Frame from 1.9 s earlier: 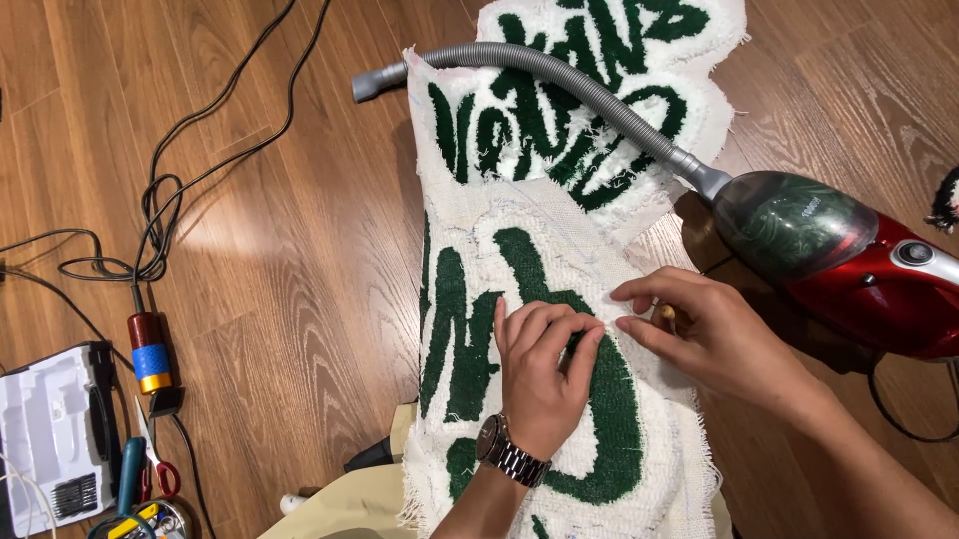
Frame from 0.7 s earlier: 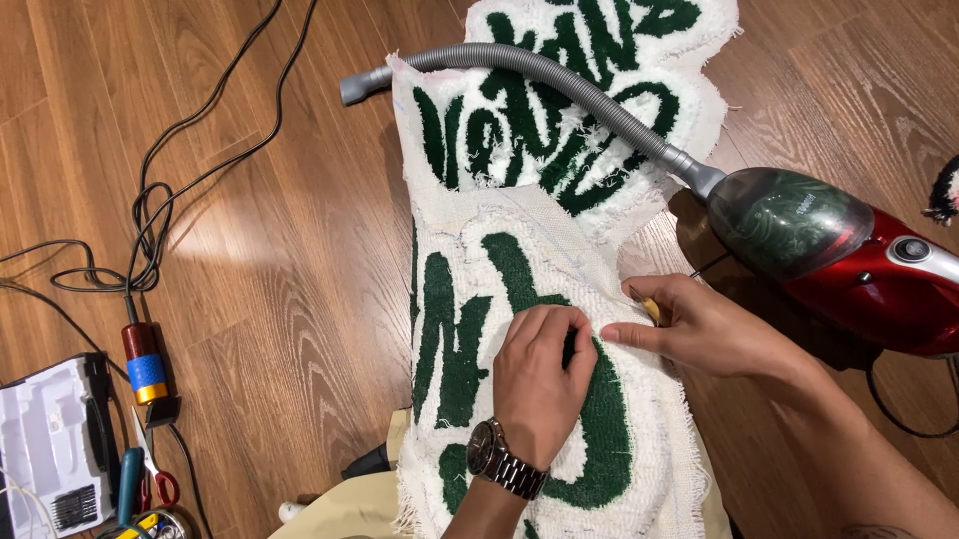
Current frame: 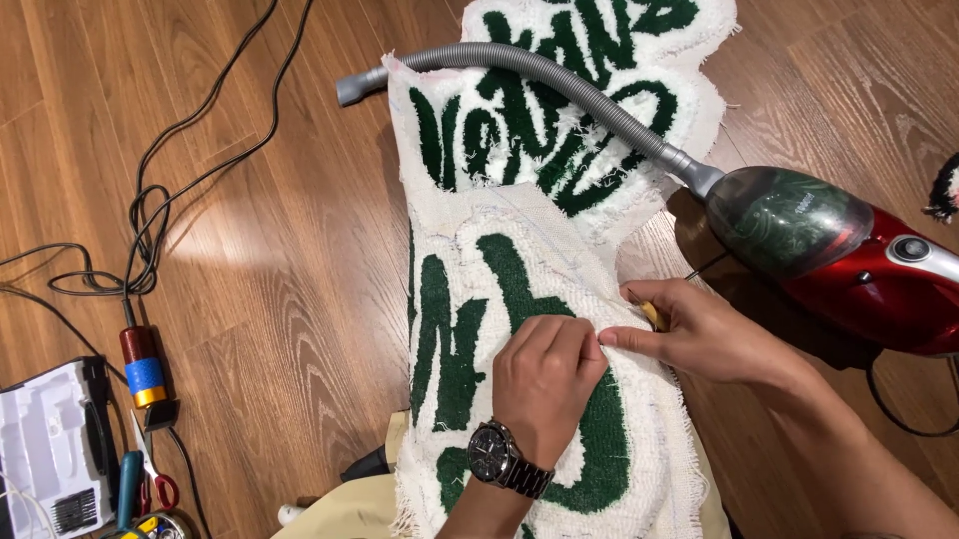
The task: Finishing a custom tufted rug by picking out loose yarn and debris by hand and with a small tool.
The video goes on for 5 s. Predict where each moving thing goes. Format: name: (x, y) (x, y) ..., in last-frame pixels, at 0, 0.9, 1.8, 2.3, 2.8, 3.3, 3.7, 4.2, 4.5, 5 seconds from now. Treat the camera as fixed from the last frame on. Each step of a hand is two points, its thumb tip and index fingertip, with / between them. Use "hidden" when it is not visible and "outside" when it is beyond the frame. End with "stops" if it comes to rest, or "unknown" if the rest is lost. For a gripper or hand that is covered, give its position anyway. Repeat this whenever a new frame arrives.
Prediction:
small wooden-handled pick tool: (650, 313) (649, 314) (649, 315) (648, 315) (647, 317) (649, 316) (641, 266) (666, 269) (682, 331) (714, 451)
left hand: (583, 340)/(589, 334) (584, 352)/(582, 344) (581, 340)/(583, 341) (563, 262)/(559, 207) (578, 337)/(584, 295) (576, 324)/(564, 303) (606, 372)/(578, 301) (611, 379)/(596, 328) (614, 386)/(603, 345) (599, 383)/(600, 363)
right hand: (605, 342)/(640, 341) (614, 346)/(630, 301) (607, 344)/(628, 342) (604, 342)/(628, 348) (604, 343)/(619, 349) (610, 346)/(621, 350) (589, 273)/(592, 272) (641, 302)/(638, 265) (655, 355)/(650, 335) (614, 377)/(614, 383)

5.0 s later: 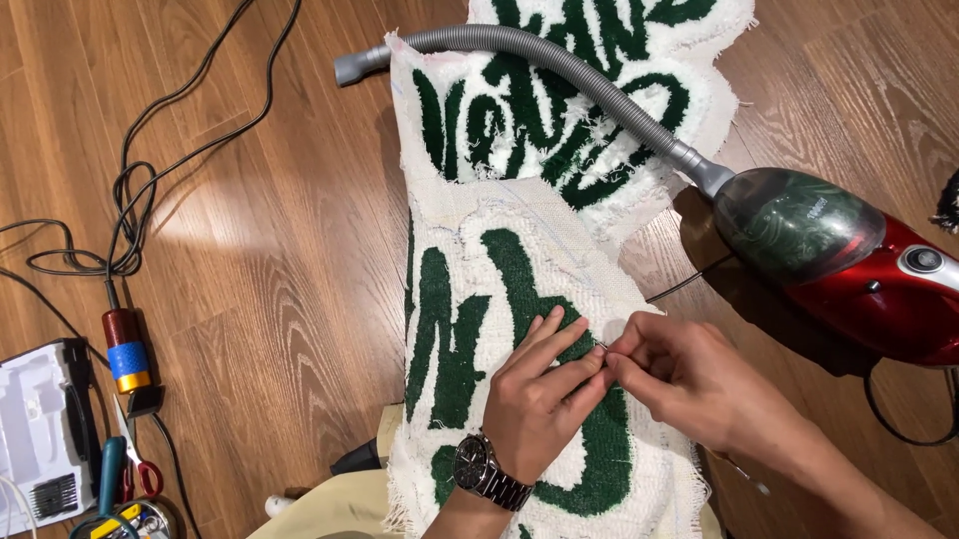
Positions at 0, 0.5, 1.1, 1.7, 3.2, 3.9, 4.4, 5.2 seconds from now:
small wooden-handled pick tool: (716, 451) (717, 447) (695, 442) (703, 438) (696, 435) (681, 438) stops
left hand: (602, 379)/(603, 359) (604, 377)/(604, 354) (600, 376)/(599, 358) (607, 372)/(604, 354) (601, 373)/(586, 339) (581, 339)/(578, 345) (573, 342)/(575, 329) (562, 330)/(574, 320)
right hand: (617, 373)/(616, 380) (614, 368)/(615, 381) (605, 361)/(608, 369) (613, 356)/(615, 362) (608, 357)/(610, 360) (609, 350)/(611, 352) stops

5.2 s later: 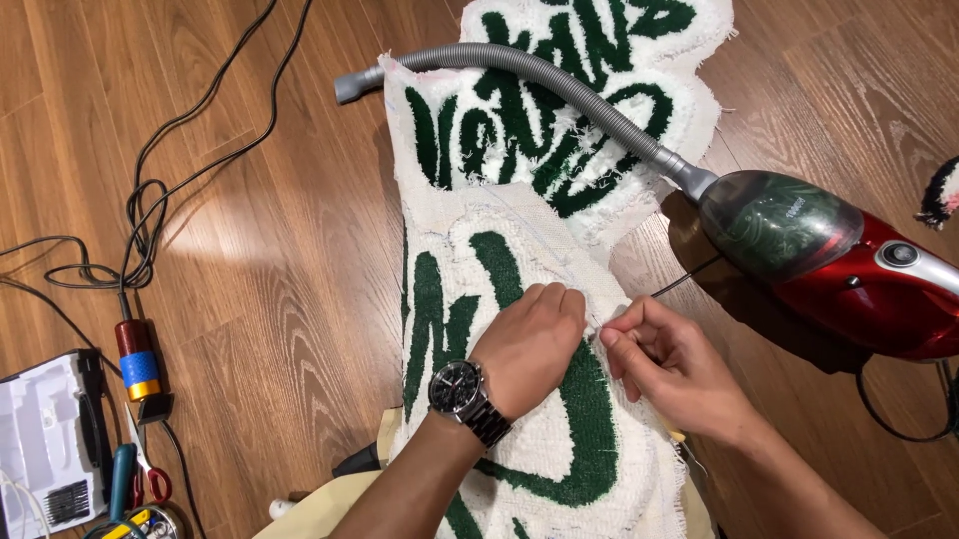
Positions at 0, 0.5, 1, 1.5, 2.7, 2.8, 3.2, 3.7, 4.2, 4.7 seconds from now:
left hand: (556, 331)/(568, 321) (555, 331)/(581, 293) (574, 332)/(597, 279) (574, 343)/(570, 305) (564, 335)/(566, 328) (566, 337)/(568, 328) (563, 339)/(566, 328) (570, 342)/(566, 324) (558, 338)/(560, 337) (570, 334)/(568, 323)

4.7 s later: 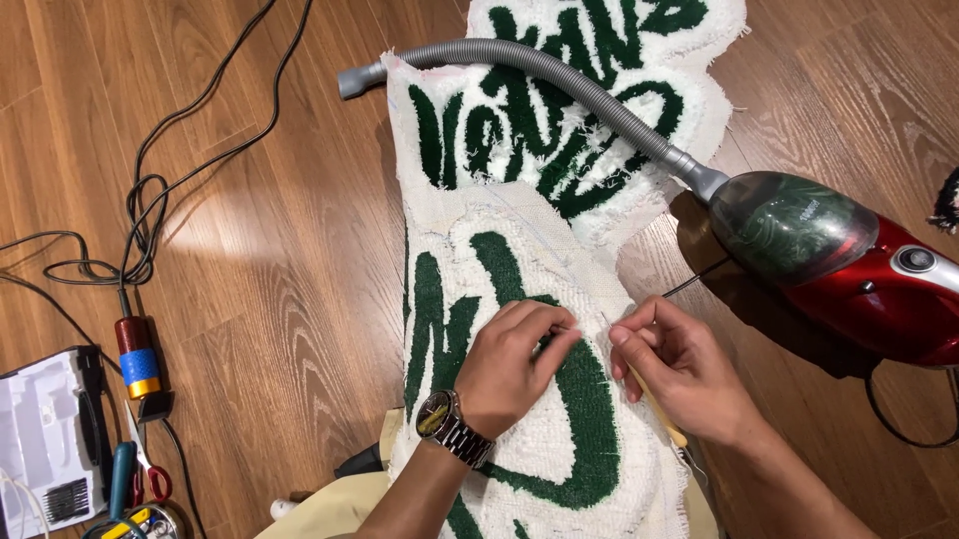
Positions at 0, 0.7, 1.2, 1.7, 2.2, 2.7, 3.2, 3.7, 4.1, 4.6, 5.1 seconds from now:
small wooden-handled pick tool: (665, 421) (667, 423) (665, 289) (655, 243) (632, 217) (667, 294) (691, 316) (704, 412) (716, 498) (714, 490) (721, 487)
white tufted rug with green lettering: (521, 340) (521, 340) (521, 340) (521, 340) (521, 340) (536, 341) (545, 356) (542, 347) stops
left hand: (575, 335)/(572, 324) (566, 288)/(559, 281) (614, 366)/(554, 297) (615, 363)/(548, 299) (621, 363)/(545, 302) (639, 384)/(561, 308) (644, 383)/(618, 334) (628, 383)/(613, 350) (616, 376)/(607, 349) (614, 377)/(605, 350) (602, 355)/(603, 331)
right hand: (614, 340)/(617, 345) (614, 345)/(618, 352) (622, 293)/(625, 271) (604, 245)/(605, 214) (599, 218)/(594, 219) (623, 298)/(628, 332) (633, 312)/(626, 334) (659, 396)/(650, 401) (628, 384)/(624, 385) stops

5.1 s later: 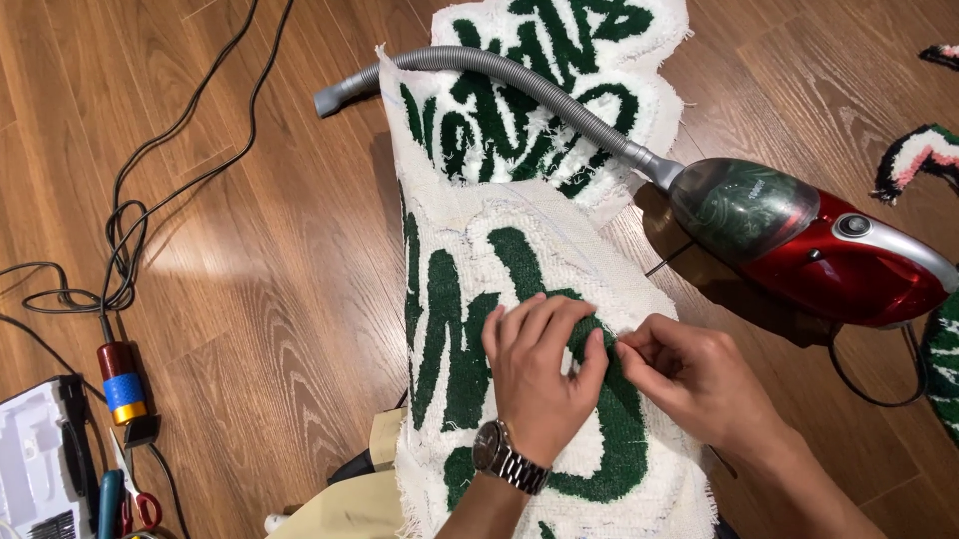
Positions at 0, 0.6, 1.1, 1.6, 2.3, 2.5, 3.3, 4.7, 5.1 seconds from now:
small wooden-handled pick tool: (715, 452) (718, 449) (722, 448) (714, 444) hidden hidden (622, 315) (669, 360) (664, 360)
right hand: (623, 364)/(621, 366) (623, 363)/(623, 369) (622, 364)/(629, 372) (614, 362)/(616, 365) (621, 353)/(626, 352) (635, 345)/(629, 330) (628, 334)/(623, 324) (634, 357)/(628, 352) (635, 361)/(626, 343)

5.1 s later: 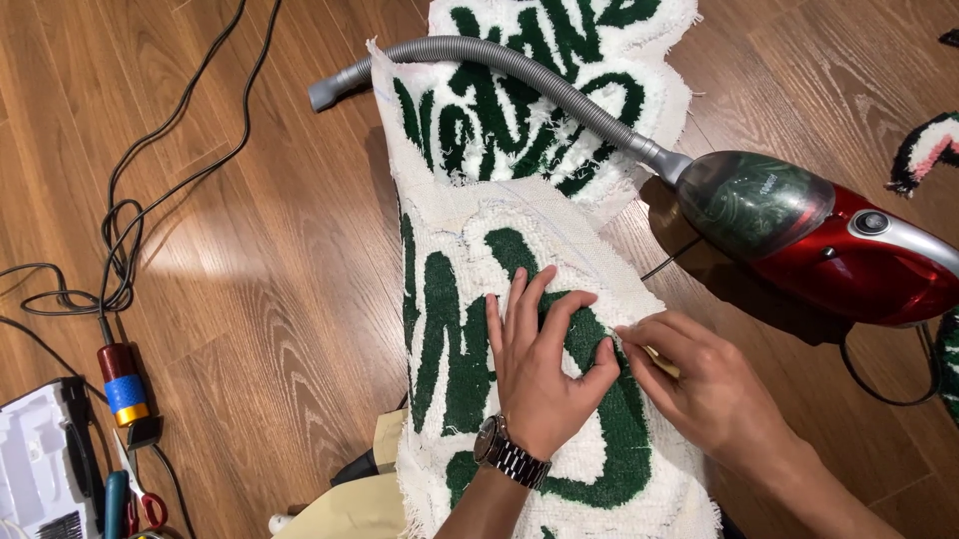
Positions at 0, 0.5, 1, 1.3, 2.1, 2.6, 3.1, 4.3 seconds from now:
right hand: (635, 363)/(625, 345) (631, 356)/(622, 344) (629, 361)/(623, 346) (628, 360)/(621, 340) (637, 357)/(632, 345) (632, 365)/(626, 347) (627, 360)/(621, 341) (624, 347)/(619, 332)

